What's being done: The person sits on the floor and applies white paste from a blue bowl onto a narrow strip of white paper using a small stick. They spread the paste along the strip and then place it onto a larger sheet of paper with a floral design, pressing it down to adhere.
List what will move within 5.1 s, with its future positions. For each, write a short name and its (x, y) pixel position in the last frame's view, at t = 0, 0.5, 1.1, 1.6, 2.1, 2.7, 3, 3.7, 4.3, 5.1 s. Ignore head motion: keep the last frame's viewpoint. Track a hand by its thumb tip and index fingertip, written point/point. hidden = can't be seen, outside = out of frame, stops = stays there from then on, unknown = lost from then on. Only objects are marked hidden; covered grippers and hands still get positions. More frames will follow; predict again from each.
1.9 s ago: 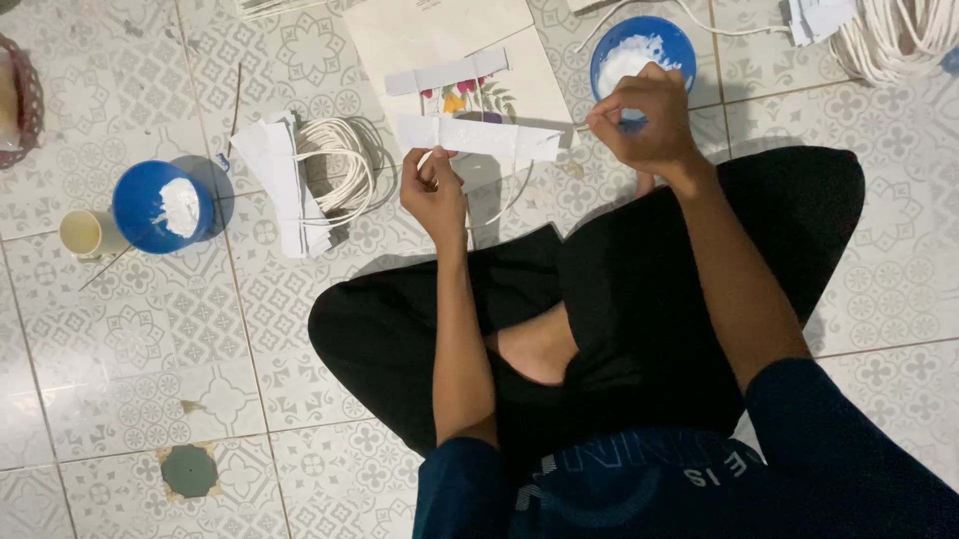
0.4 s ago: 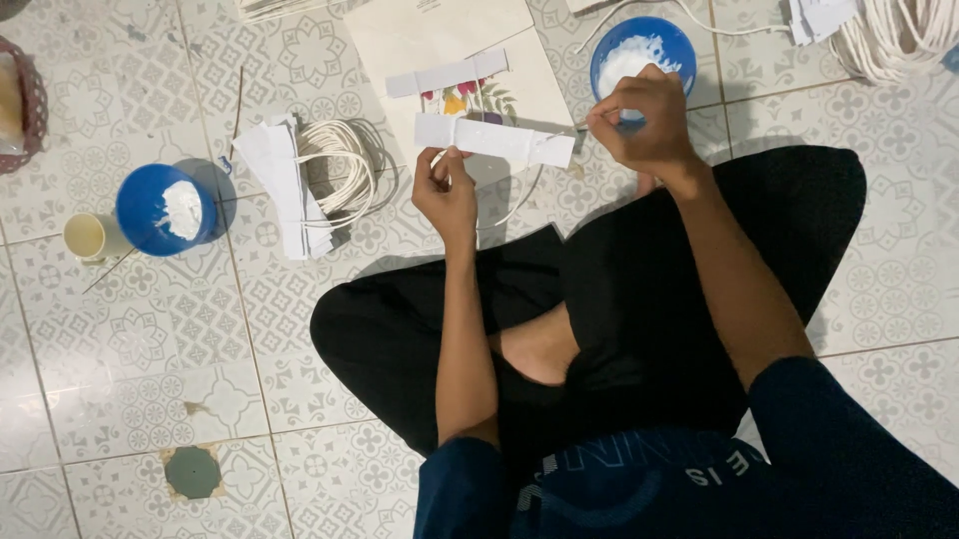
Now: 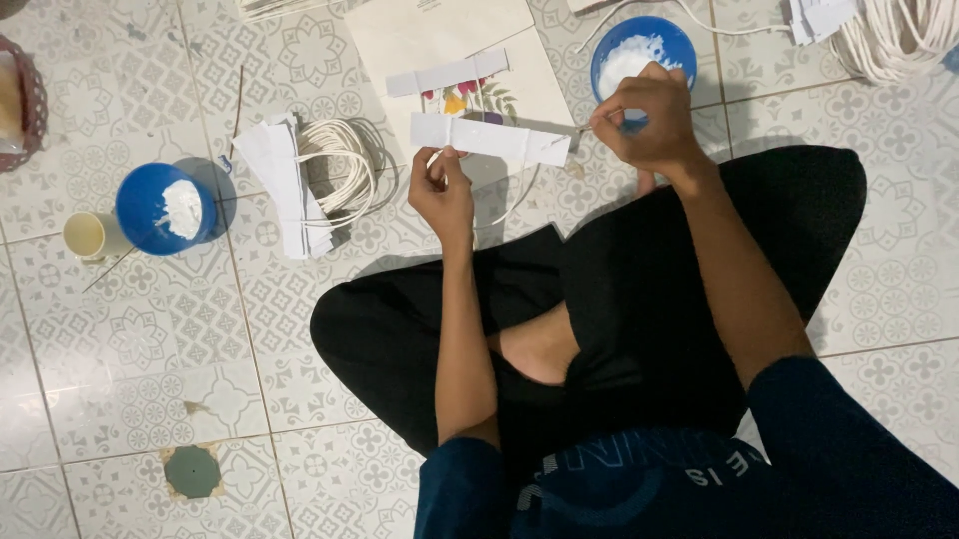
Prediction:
small paste stick: (572, 133) (653, 69) (627, 85) (643, 69) (570, 104) (568, 111) (573, 110) (574, 110) (571, 111) (648, 64)
left hand: (448, 150)/(447, 149) (438, 153)/(432, 154) (442, 152)/(446, 158) (445, 151)/(443, 157) (447, 152)/(445, 155) (452, 152)/(450, 156) (450, 153)/(448, 158) (449, 152)/(446, 159) (449, 152)/(446, 157) (467, 150)/(467, 151)
right hand: (598, 120)/(599, 130) (682, 61)/(678, 65) (653, 77)/(647, 82) (669, 63)/(668, 63) (597, 95)/(597, 100) (594, 100)/(596, 106) (605, 96)/(608, 105) (603, 98)/(606, 103) (599, 102)/(598, 103) (680, 60)/(680, 61)

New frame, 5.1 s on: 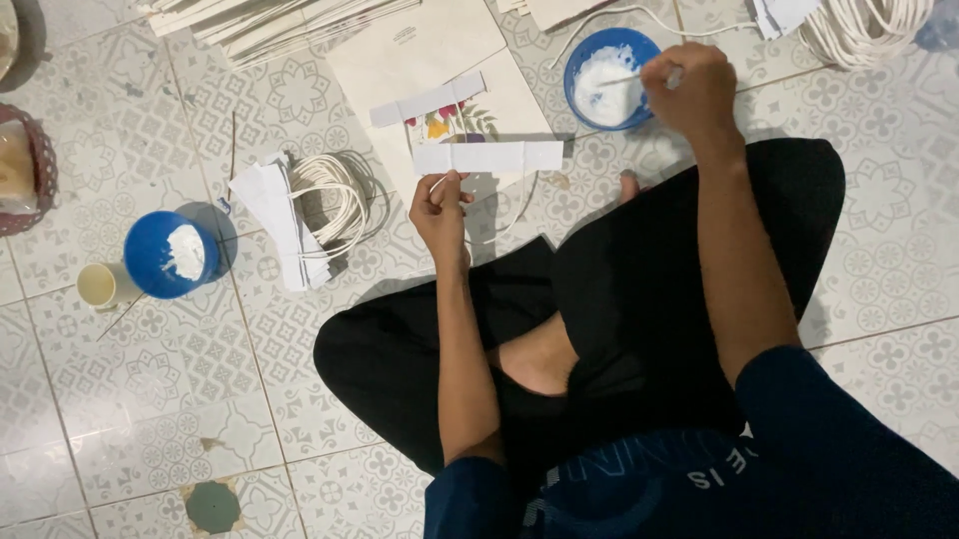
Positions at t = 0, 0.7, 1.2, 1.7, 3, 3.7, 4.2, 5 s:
small paste stick: (622, 79) (627, 93) (617, 94) (609, 94) (532, 147) (531, 147) (533, 143) (620, 90)
white paper strip with cord handle: (489, 156) (503, 176) (506, 181) (504, 180) (538, 206) (539, 207) (539, 208) (513, 167)
left hand: (453, 175)/(453, 177) (468, 180)/(468, 177) (473, 180)/(474, 180) (470, 178)/(469, 175) (504, 190)/(500, 181) (504, 190)/(503, 182) (503, 190)/(501, 181) (476, 179)/(479, 179)
right hand: (652, 73)/(652, 74) (666, 79)/(662, 88) (641, 84)/(644, 83) (638, 90)/(637, 84) (555, 139)/(557, 135) (557, 140)/(557, 134) (559, 135)/(561, 130) (652, 82)/(646, 78)

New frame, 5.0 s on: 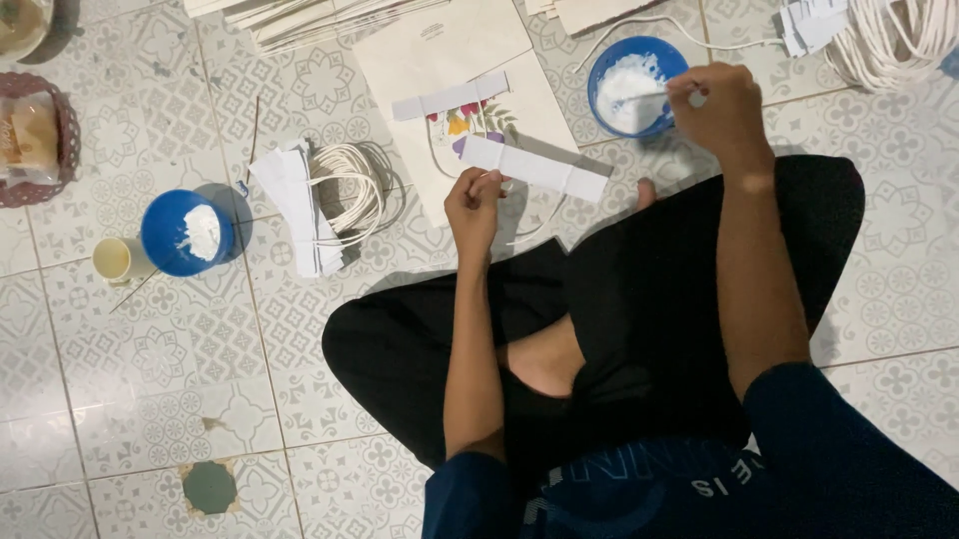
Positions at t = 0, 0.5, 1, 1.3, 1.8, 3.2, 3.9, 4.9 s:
small paste stick: (644, 96) (677, 104) stops
white paper strip with cord handle: (533, 168) (500, 128) (674, 39) (721, 29) (702, 43) (528, 230) (531, 177) (539, 160)
floral paper bag: (462, 99) (462, 99) (462, 99) (482, 102) (494, 92) (470, 94) stops
left hand: (495, 178)/(498, 178) (469, 168)/(469, 171) (470, 220)/(452, 201) (491, 213)/(474, 188) (498, 211)/(484, 178) (477, 185)/(492, 172) (474, 189)/(497, 166) (488, 213)/(505, 171)
right hand: (677, 90)/(671, 86) (560, 134)/(532, 145) (650, 80)/(639, 73) (668, 72)/(664, 71) (660, 91)/(654, 89) (554, 268)/(545, 272) (538, 203)/(548, 215) (581, 181)/(587, 180)

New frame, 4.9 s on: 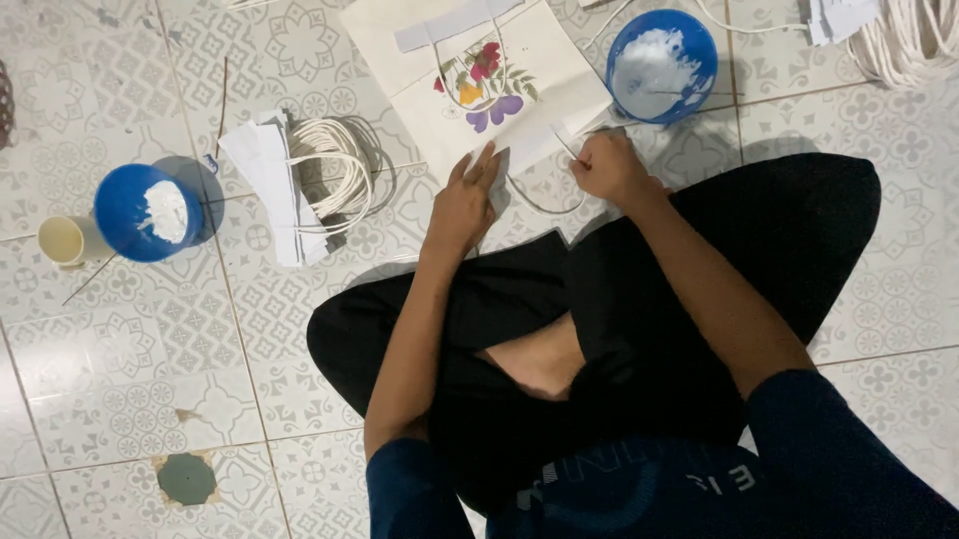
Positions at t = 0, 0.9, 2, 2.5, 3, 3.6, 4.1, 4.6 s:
white paper strip with cord handle: (535, 144) (545, 141) (556, 131) (545, 155) (440, 293) stops
left hand: (478, 200)/(497, 154) (479, 200)/(501, 160) (477, 197)/(501, 159) (480, 197)/(503, 170) (471, 184)/(482, 167) (476, 192)/(484, 167) (476, 197)/(481, 166) (470, 190)/(465, 146)
right hand: (575, 166)/(581, 165) (575, 171)/(577, 167) (574, 167)/(574, 163) (569, 169)/(576, 163) (497, 194)/(496, 161) (530, 177)/(533, 141) (530, 176)/(544, 136) (470, 211)/(467, 176)

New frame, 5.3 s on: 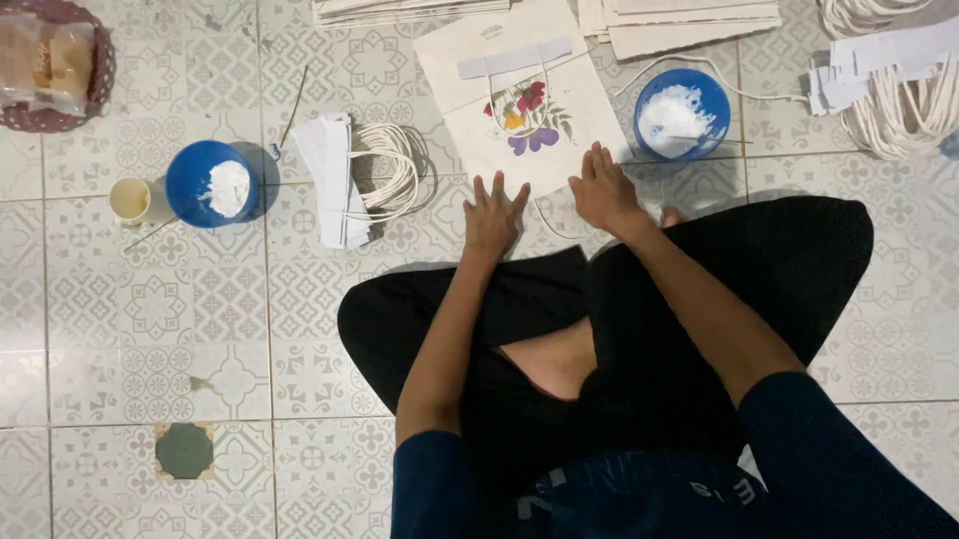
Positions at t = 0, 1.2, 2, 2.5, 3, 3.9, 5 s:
small paste stick: (707, 139) (707, 139) (672, 135) (687, 125) (688, 115) (556, 161) (557, 164)
white paper strip with cord handle: (514, 58) (535, 118) (515, 156) (535, 158) (545, 156) stops
floral paper bag: (520, 99) (489, 94) stops
left hand: (515, 212)/(527, 187) (481, 162)/(480, 173) (485, 172)/(500, 185) (512, 172)/(521, 195) (517, 174)/(521, 196) (532, 177)/(531, 192) (530, 183)/(538, 168)
right hand: (570, 177)/(589, 152) (526, 181)/(530, 181) (699, 145)/(709, 114) (712, 131)/(712, 130) (711, 129)/(703, 130) (585, 160)/(582, 169) (586, 165)/(583, 169)

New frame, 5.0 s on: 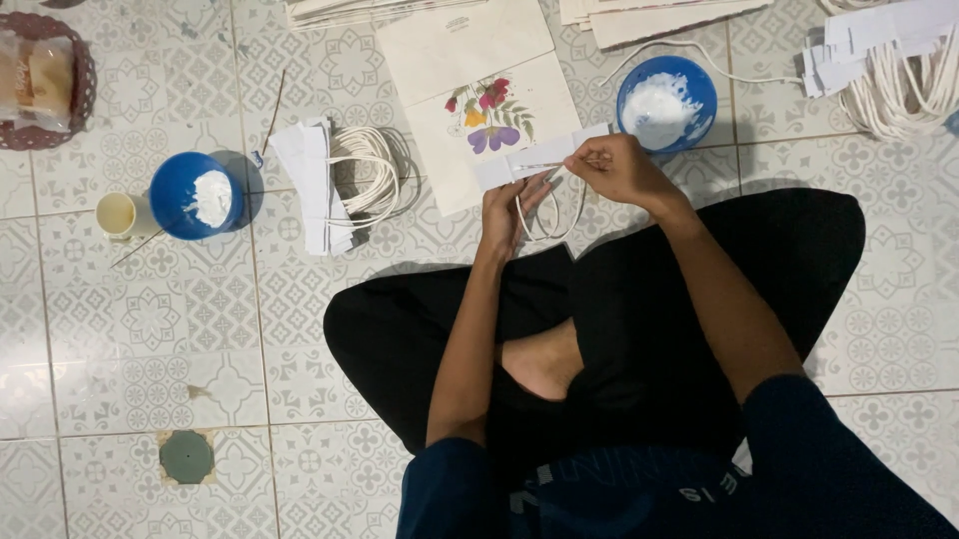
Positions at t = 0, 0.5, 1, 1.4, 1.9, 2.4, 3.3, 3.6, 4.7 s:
small paste stick: (544, 165) (548, 162) (551, 159) (555, 157) (559, 155) (563, 155) (571, 153) (574, 153) (670, 106)
left hand: (521, 183)/(528, 168) (520, 184)/(529, 169) (519, 181)/(530, 181) (519, 180)/(522, 196) (519, 178)/(520, 196) (517, 180)/(516, 198) (517, 180)/(514, 201) (514, 181)/(514, 200) (505, 185)/(517, 187)
right hand: (574, 164)/(571, 168) (578, 163)/(575, 164) (582, 162)/(581, 163) (583, 161)/(584, 162) (588, 159)/(589, 157) (591, 159)/(594, 156) (598, 156)/(603, 151) (603, 156)/(608, 148) (696, 106)/(694, 108)

